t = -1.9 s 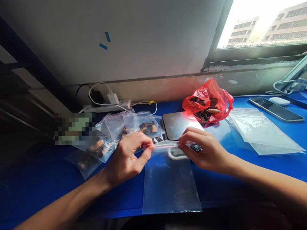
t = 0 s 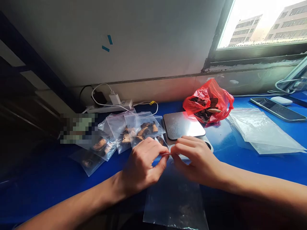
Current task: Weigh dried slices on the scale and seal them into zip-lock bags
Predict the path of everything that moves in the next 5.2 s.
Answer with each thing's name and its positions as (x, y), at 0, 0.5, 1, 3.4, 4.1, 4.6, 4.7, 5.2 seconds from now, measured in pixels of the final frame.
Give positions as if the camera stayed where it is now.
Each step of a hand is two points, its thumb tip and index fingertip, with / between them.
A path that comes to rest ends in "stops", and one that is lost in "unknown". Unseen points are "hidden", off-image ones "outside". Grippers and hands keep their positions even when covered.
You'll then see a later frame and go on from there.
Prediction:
clear zip-lock bag: (175, 195) (174, 196) (162, 197) (271, 129) stops
right hand: (175, 155)/(174, 161) (176, 154)/(177, 159) (174, 153)/(173, 158) (187, 138)/(188, 143) (193, 136)/(191, 139) (194, 136)/(193, 140) (194, 136)/(192, 140) (194, 133)/(191, 137)

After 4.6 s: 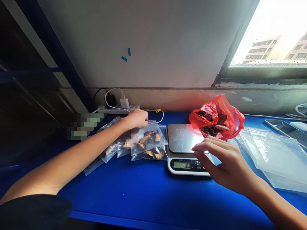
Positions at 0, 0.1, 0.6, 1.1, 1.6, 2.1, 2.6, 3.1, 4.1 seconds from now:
zip-lock bag for brown dried slices: (149, 141) (149, 141) (148, 145) (162, 194) (164, 196) (161, 199) hidden (213, 84) (236, 102)
left hand: (149, 124)/(148, 120) (149, 124)/(148, 120) (147, 124)/(147, 126) (179, 167)/(182, 169) (179, 168)/(181, 171) (173, 167)/(172, 164) (141, 124)/(138, 128) (170, 77)/(165, 86) (194, 110)/(193, 111)
right hand: (198, 153)/(195, 157) (197, 153)/(195, 156) (198, 150)/(194, 153) (191, 178)/(196, 186) (190, 168)/(191, 170) (184, 176)/(189, 183) (208, 147)/(207, 143) (209, 138)/(200, 130) unknown

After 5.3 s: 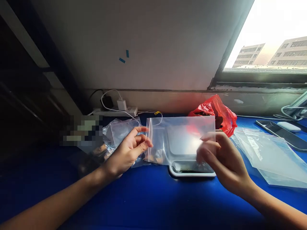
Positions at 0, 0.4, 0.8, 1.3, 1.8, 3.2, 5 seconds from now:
zip-lock bag for brown dried slices: (181, 141) (189, 192) (180, 205) (184, 199) (175, 193) (188, 208) (272, 160)
zip-lock bag for large dark slices: (153, 148) (153, 148) (153, 148) (153, 148) (153, 148) (153, 148) (146, 127)
left hand: (152, 140)/(150, 133) (159, 162)/(164, 160) (163, 164)/(172, 157) (157, 152)/(157, 151) (151, 152)/(149, 158) (158, 162)/(161, 169) (138, 123)/(136, 112)
right hand: (207, 149)/(202, 145) (194, 155)/(190, 155) (190, 165)/(193, 173) (201, 160)/(203, 168) (197, 154)/(198, 160) (184, 161)/(185, 166) unknown

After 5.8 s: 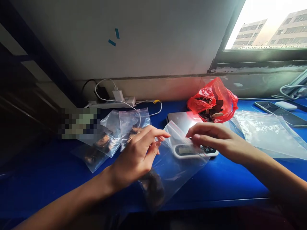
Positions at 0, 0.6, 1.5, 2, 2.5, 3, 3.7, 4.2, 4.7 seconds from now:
zip-lock bag for large dark slices: (169, 165) (168, 170) (160, 189) (160, 193) (164, 196) (166, 203) (168, 198) (157, 183) (144, 114)
left hand: (157, 143)/(169, 138) (159, 146)/(173, 140) (175, 159)/(177, 160) (171, 156)/(174, 159) (175, 159)/(177, 163) (178, 165)/(179, 169) (175, 162)/(177, 169) (162, 142)/(164, 145) (122, 107)/(120, 110)
right hand: (192, 138)/(189, 137) (187, 146)/(181, 133) (178, 162)/(186, 151) (181, 161)/(186, 154) (184, 165)/(185, 159) (188, 171)/(193, 172) (187, 163)/(191, 167) (185, 178)/(188, 175) (189, 141)/(183, 128)

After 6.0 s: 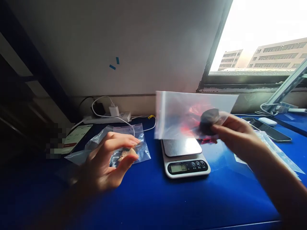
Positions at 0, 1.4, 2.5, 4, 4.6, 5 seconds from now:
zip-lock bag for large dark slices: (192, 116) (238, 95) (159, 186) (188, 203) (193, 223) (185, 211)
left hand: (135, 156)/(135, 146) (145, 164)/(152, 150) (141, 159)/(143, 164) (155, 167)/(156, 177) (168, 179)/(170, 184) (159, 167)/(163, 173)
right hand: (212, 126)/(208, 122) (253, 108)/(265, 99) (197, 157)/(187, 160) (183, 161)/(178, 150) (177, 179)/(179, 189) (180, 168)/(178, 173)

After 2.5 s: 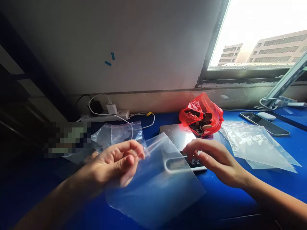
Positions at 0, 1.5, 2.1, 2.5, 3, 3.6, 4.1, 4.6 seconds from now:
zip-lock bag for large dark slices: (156, 182) (186, 198) (191, 217) (183, 205) (168, 177) (246, 143) stops
zip-lock bag with tan slices: (128, 135) (128, 135) (128, 135) (128, 135) (128, 135) (128, 135) (129, 145) (135, 197)
left hand: (138, 157)/(140, 161) (153, 164)/(154, 173) (166, 175)/(168, 180) (156, 164)/(161, 169) (139, 146)/(138, 147) (120, 130)/(118, 126) (123, 127)/(127, 126) (138, 150)/(146, 151)
right hand: (195, 153)/(185, 156) (181, 158)/(176, 147) (175, 175)/(177, 184) (178, 164)/(176, 169) (195, 138)/(195, 143) (236, 121)/(242, 122) (228, 122)/(226, 115) (170, 162)/(166, 161)

